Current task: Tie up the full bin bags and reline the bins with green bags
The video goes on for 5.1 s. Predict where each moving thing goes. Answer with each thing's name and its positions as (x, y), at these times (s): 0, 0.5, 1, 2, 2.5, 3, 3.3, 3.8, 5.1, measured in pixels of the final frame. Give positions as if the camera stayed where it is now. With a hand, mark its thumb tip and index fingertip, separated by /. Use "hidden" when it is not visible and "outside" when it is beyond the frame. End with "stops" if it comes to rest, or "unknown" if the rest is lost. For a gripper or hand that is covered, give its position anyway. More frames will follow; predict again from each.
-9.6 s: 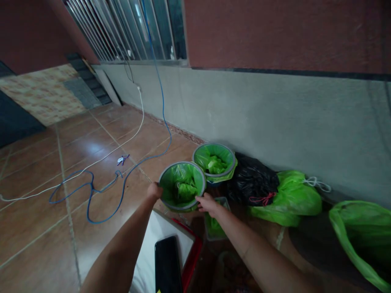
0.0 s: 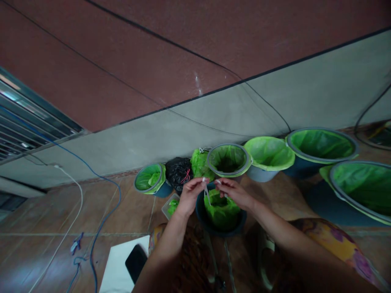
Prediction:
left hand: (207, 184)/(208, 181) (214, 189)/(218, 189) (213, 192)/(217, 200) (216, 192)/(220, 197) (219, 203)/(223, 203) (218, 198)/(221, 199) (214, 196)/(218, 198) (212, 194)/(214, 200) (219, 194)/(222, 196)
right hand: (215, 187)/(215, 187) (214, 180)/(216, 184) (220, 177)/(225, 176) (222, 193)/(223, 198) (222, 193)/(215, 195) (223, 200)/(221, 203) (225, 187)/(225, 191) (224, 183)/(221, 185) unknown

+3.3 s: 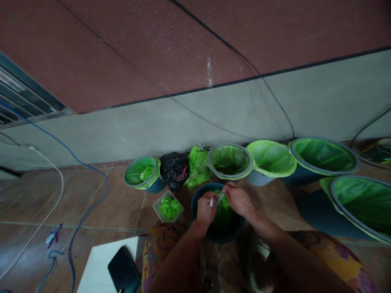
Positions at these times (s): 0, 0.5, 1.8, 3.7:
left hand: (213, 199)/(218, 202) (211, 196)/(212, 203) (220, 197)/(222, 200) (221, 204)/(222, 201)

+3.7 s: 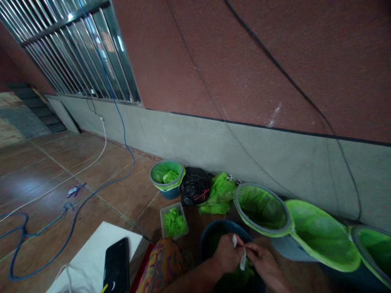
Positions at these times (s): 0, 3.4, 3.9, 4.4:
green bag with white drawstring: (238, 273) (218, 182) (215, 184) (211, 186)
left hand: (241, 253)/(244, 252) (199, 194)/(194, 179) (196, 200)/(193, 189) (176, 208)/(174, 204)
right hand: (244, 250)/(243, 257) (214, 177)/(224, 172) unknown

